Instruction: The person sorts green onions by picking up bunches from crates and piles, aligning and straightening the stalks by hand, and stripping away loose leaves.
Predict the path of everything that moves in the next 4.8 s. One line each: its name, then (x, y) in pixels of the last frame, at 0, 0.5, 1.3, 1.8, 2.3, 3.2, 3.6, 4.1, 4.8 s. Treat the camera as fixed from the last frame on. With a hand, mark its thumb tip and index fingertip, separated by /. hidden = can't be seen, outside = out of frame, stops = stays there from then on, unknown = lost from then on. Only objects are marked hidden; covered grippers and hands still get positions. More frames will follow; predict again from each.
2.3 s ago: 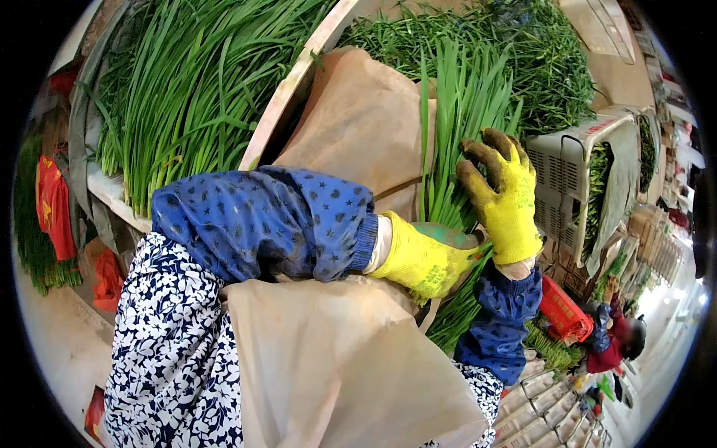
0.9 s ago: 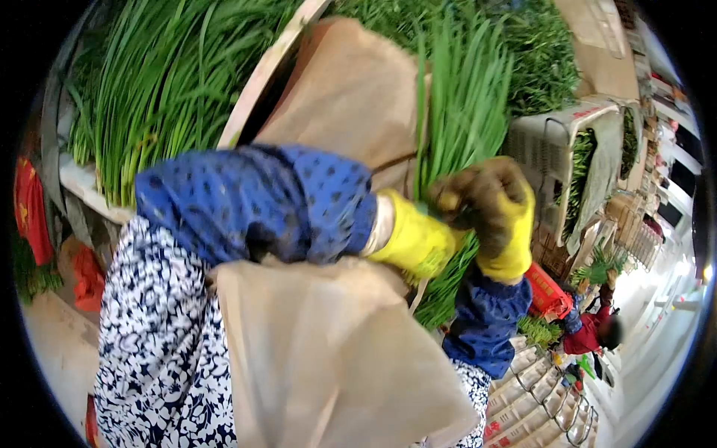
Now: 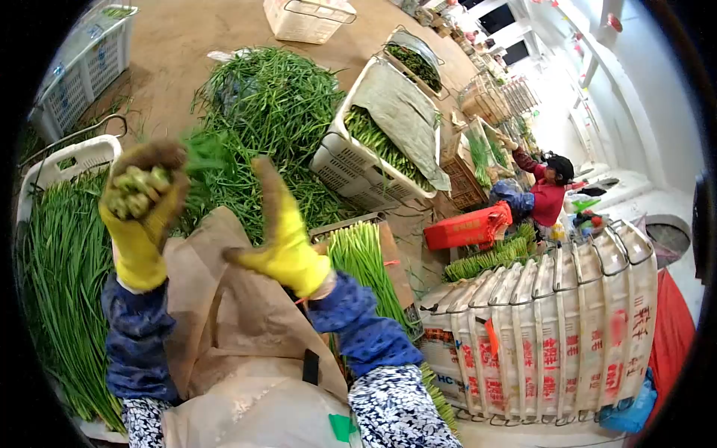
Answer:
bunch of green onions: (162, 177) (137, 168) (396, 211) (377, 265) (374, 281) hidden hidden hidden hidden
stack of trimmed green onions: (367, 274) (367, 274) (367, 274) (367, 274) (369, 282) (377, 279) (383, 275) (377, 281) (375, 283)
left hand: (188, 195)/(180, 166) (111, 163)/(102, 117) (372, 165)/(383, 139) (367, 197)/(352, 177) (380, 267)/(382, 257) (358, 257)/(381, 247) (386, 264)/(392, 243) (376, 268)/(375, 248) (337, 269)/(374, 245)
right hand: (228, 254)/(261, 162) (128, 205)/(172, 106) (385, 225)/(416, 179) (368, 284)/(389, 268) (375, 284)/(395, 265) (371, 272)/(377, 257) (349, 282)/(374, 262) (344, 288)/(377, 260) (343, 286)/(378, 256)

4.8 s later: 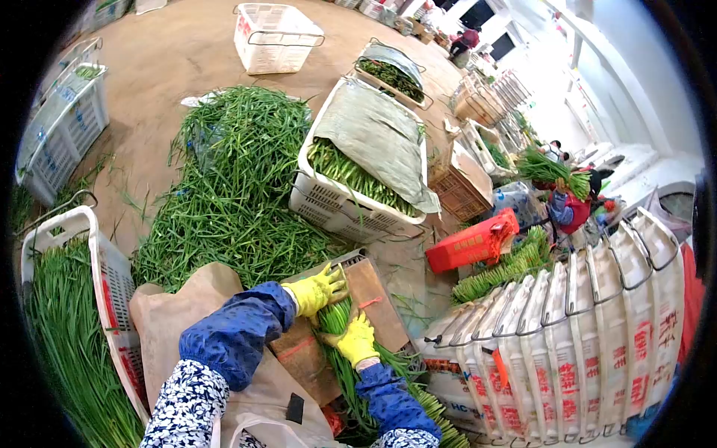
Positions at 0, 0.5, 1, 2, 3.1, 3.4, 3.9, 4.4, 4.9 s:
bunch of green onions: hidden hidden hidden hidden (86, 409) (85, 406) hidden (44, 305) (61, 178)
left hand: (313, 321)/(350, 292) (312, 318)/(346, 291) (110, 351)/(95, 319) unknown
right hand: (322, 337)/(358, 302) (323, 336)/(358, 302) (325, 341)/(349, 320) (103, 411)/(76, 403) unknown

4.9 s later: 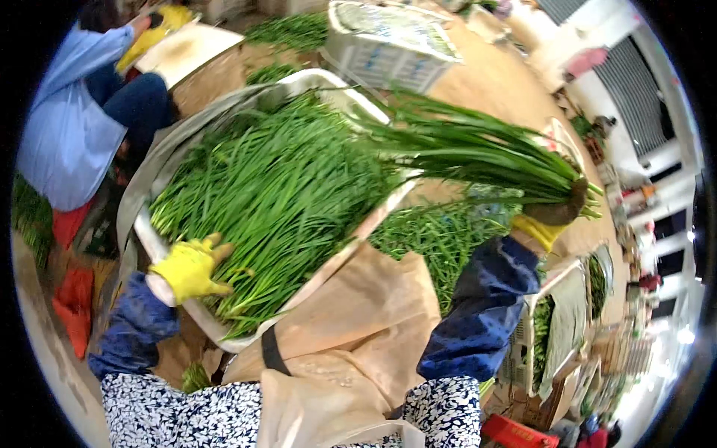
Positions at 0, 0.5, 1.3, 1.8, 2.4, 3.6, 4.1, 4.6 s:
bunch of green onions: (482, 151) (459, 319) (382, 280) (356, 298) (354, 301) (347, 290) (340, 291) (349, 288)
left hand: (232, 285)/(228, 236) (383, 333)/(396, 307) (333, 339)/(342, 328) (308, 351)/(323, 327) (321, 349)/(328, 329) (301, 340)/(304, 330) (290, 346)/(301, 322) (294, 344)/(308, 314)
right hand: (583, 184)/(566, 156) (524, 295)/(511, 278) (449, 309)/(431, 304) (465, 267)/(480, 262) (469, 257)/(467, 256) (467, 266)/(474, 264) (430, 286)/(423, 278) (429, 279)/(418, 279)

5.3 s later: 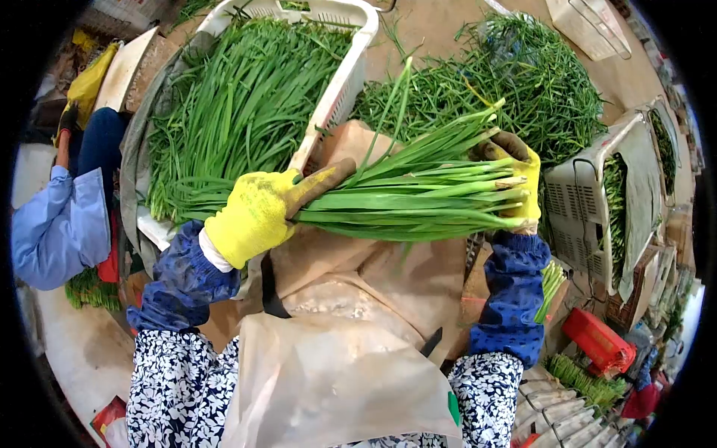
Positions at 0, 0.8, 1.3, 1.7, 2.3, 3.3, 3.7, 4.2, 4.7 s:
bunch of green onions: (381, 196) (364, 214) (375, 219) (380, 215) (369, 199) (372, 204) (354, 210) (379, 208) (386, 210)
left hand: (293, 219)/(342, 164) (294, 215)/(335, 190) (298, 219)/(330, 203) (296, 218)/(332, 194) (301, 209)/(338, 179) (306, 206)/(345, 173) (299, 206)/(337, 178) (300, 212)/(335, 175) (303, 219)/(342, 170)
right hand: (489, 144)/(485, 136) (516, 146)/(512, 140) (446, 114)/(424, 115) (543, 143)/(536, 117) (495, 160)/(490, 128) (542, 136)/(545, 128) (394, 198)/(409, 184) (539, 144)/(540, 118) (531, 159)/(526, 152)

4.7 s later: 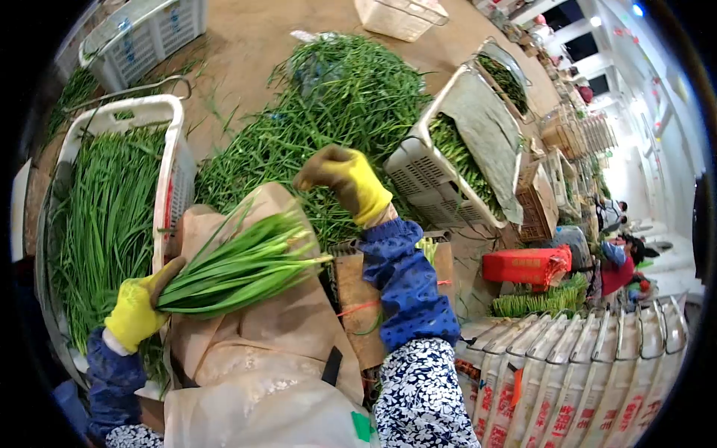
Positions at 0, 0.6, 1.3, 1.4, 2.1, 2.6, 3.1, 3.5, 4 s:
bunch of green onions: (224, 274) (197, 172) (314, 163) (334, 178) (219, 262) (221, 287) (268, 282) (387, 303) (435, 300)
left hand: (172, 307)/(178, 258) (175, 250)/(181, 262) (273, 257)/(258, 196) (284, 287)/(284, 222) (162, 259)/(185, 208) (189, 240)/(211, 198) (244, 231)/(261, 198) (389, 260)/(399, 237) (455, 207)/(442, 196)
right hand: (312, 176)/(310, 172) (302, 284)/(267, 277) (316, 159)/(288, 140) (352, 161)/(315, 135) (241, 303)/(246, 252) (165, 146)/(163, 129) (257, 326)/(289, 236) (369, 334)/(414, 285) (425, 312)/(455, 288)

